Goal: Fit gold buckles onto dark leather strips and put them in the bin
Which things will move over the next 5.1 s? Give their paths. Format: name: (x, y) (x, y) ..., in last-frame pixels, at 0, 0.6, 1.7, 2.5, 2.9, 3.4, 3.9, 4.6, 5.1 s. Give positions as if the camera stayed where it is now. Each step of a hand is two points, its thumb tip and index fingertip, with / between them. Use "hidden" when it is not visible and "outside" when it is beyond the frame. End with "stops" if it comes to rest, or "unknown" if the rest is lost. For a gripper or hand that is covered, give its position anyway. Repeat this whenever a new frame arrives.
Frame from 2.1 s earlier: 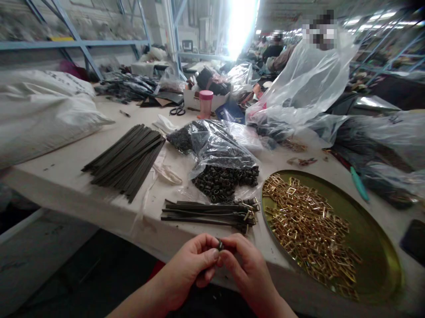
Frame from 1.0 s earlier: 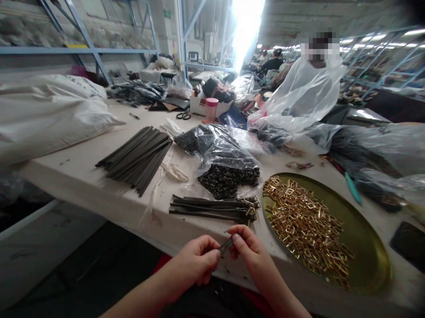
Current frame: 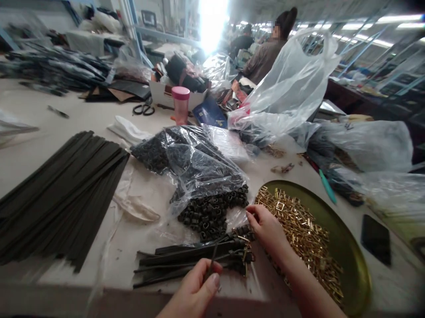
dark leather strip: (211, 268) (202, 303) (219, 294) (233, 314) (239, 295) (247, 292) (248, 306) (248, 286) (223, 311)
small dark leather loop: hidden hidden (233, 276) (252, 299) (244, 292) (246, 297) hidden hidden hidden
gold buckle: hidden hidden hidden hidden hidden hidden hidden (273, 270) outside
left hand: (223, 277)/(221, 277) (211, 284)/(228, 286) (222, 304)/outside outside (234, 300)/(234, 314) (243, 303)/(242, 314) outside (250, 298)/(247, 309) outside
right hand: (248, 213)/(245, 212) (234, 208)/(233, 212) (237, 282)/(237, 277) (251, 305)/(250, 290) (247, 298)/(243, 288) (257, 304)/(253, 297) outside (278, 275)/(276, 277) outside/(244, 293)

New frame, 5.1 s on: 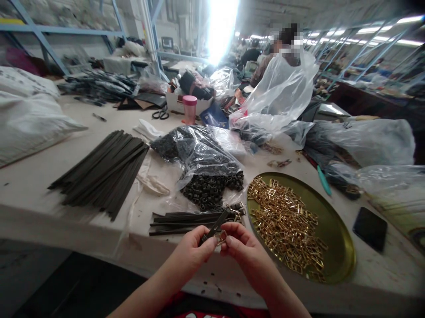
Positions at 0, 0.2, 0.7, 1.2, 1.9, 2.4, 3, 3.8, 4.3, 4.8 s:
dark leather strip: (208, 235) (208, 239) (198, 245) (204, 237) (203, 239) (198, 236) (199, 242) (201, 250) (199, 254) (194, 267)
gold buckle: (221, 238) (219, 242) (209, 246) (212, 246) (209, 242) (209, 242) (218, 233) (207, 252) (202, 257) (204, 273)
left hand: (221, 238)/(217, 247) (218, 244)/(214, 253) (204, 247)/(210, 246) (211, 243)/(209, 248) (213, 246)/(212, 249) (211, 240)/(208, 244) (198, 246)/(200, 256) (209, 252)/(207, 258) (202, 257)/(198, 262) (200, 270)/(198, 271)
right hand: (227, 237)/(224, 229) (222, 241)/(220, 234) (212, 246)/(210, 238) (212, 241)/(214, 242) (210, 247)/(213, 240) (210, 245)/(213, 240) (221, 231)/(221, 225) (209, 245)/(210, 251) (219, 263)/(207, 256) (206, 280)/(206, 274)

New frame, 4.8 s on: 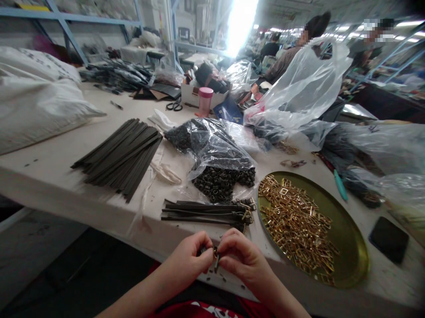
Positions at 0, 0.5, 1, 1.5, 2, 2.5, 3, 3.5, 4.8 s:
dark leather strip: (207, 251) (211, 251) (210, 247) (214, 243) (216, 253) (215, 251) (221, 251) (209, 234) (216, 234)
gold buckle: (216, 257) (220, 255) (220, 245) (222, 242) (225, 250) (221, 251) (220, 240) (219, 230) (223, 233)
left hand: (212, 254)/(210, 256) (215, 254)/(214, 257) (215, 249)/(214, 255) (221, 245)/(218, 252) (218, 254)/(219, 259) (214, 254)/(216, 227) (222, 253)/(230, 252) (219, 234)/(219, 238) (219, 239)/(217, 247)
right hand: (219, 263)/(219, 259) (224, 260)/(230, 257) (223, 250)/(224, 243) (226, 250)/(223, 244) (227, 253)/(227, 249) (223, 252)/(222, 258) (223, 239)/(223, 240) (234, 192)/(231, 190) (227, 230)/(225, 236)

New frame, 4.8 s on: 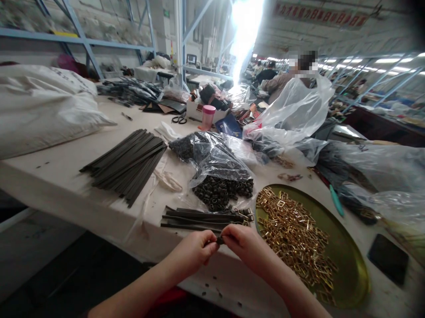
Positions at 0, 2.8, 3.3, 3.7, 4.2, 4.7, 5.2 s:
dark leather strip: (214, 241) (241, 280) (221, 264) (216, 253) (217, 271) (221, 301) (226, 309)
gold buckle: (220, 240) hidden (226, 262) (223, 248) (234, 271) (235, 292) (240, 302)
small dark leather loop: (221, 238) hidden (223, 261) (220, 250) (225, 269) (226, 286) (227, 307)
left hand: (217, 246)/(215, 253) (241, 292)/(239, 296) (225, 266)/(227, 270) (219, 264)/(217, 266) (223, 275)/(222, 288) (225, 305)/(223, 316) (232, 316)/outside
right hand: (225, 237)/(222, 244) (243, 287)/(239, 281) (228, 265)/(223, 253) (224, 250)/(226, 247) (221, 274)/(224, 274) (225, 293)/(221, 295) (229, 307)/(226, 302)

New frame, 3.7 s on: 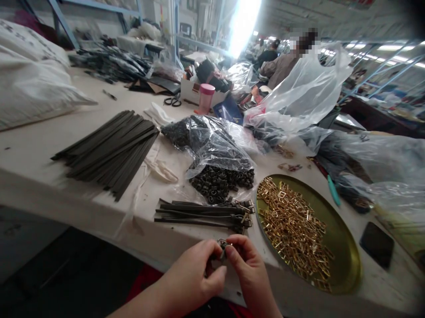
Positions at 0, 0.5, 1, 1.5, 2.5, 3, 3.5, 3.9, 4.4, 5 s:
dark leather strip: (218, 252) (220, 274) (226, 311) outside (228, 296) outside (229, 305) (213, 244) hidden hidden
gold buckle: (225, 246) (239, 274) (242, 299) (249, 314) (251, 291) (255, 308) hidden hidden hidden hidden
small dark leather loop: (222, 248) (230, 272) (232, 292) outside (231, 294) (239, 316) hidden hidden hidden hidden
left hand: (221, 265)/(220, 267) (228, 281)/(227, 294) outside outside (234, 306)/(225, 298) outside/(234, 317) (235, 316)/outside (213, 242)/(211, 246) (151, 163)/(149, 167) (156, 224)/(165, 223)
right hand: (226, 249)/(228, 244) (225, 277)/(228, 276) (231, 301)/(226, 302) outside/(232, 311) (233, 292)/(234, 292) (249, 307)/(239, 305) (238, 314)/(226, 304) (235, 250)/(228, 246) unknown

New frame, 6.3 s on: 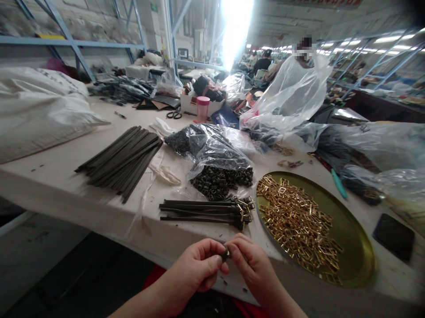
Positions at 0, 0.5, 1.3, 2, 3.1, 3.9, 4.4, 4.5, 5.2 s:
dark leather strip: (224, 256) (224, 264) (206, 224) (230, 240) (233, 228) (219, 238) (220, 245) (220, 244) (217, 240)
small dark leather loop: hidden hidden (240, 184) (236, 233) hidden hidden hidden hidden hidden
gold buckle: hidden hidden hidden hidden hidden (236, 247) (233, 247) (231, 244) (226, 245)
left hand: (229, 257)/(224, 255) (219, 270)/(227, 265) (215, 218)/(213, 217) (229, 243)/(226, 251) (235, 232)/(231, 239) (234, 243)/(228, 250) (236, 249)/(232, 258) (235, 247)/(232, 258) (224, 250)/(224, 256)
right hand: (227, 250)/(224, 264) (231, 255)/(232, 262) (239, 186)/(240, 186) (241, 231)/(234, 223) (277, 202)/(274, 207) (238, 254)/(235, 239) (238, 247)/(232, 238) (238, 244)/(231, 241) (228, 250)/(228, 241)

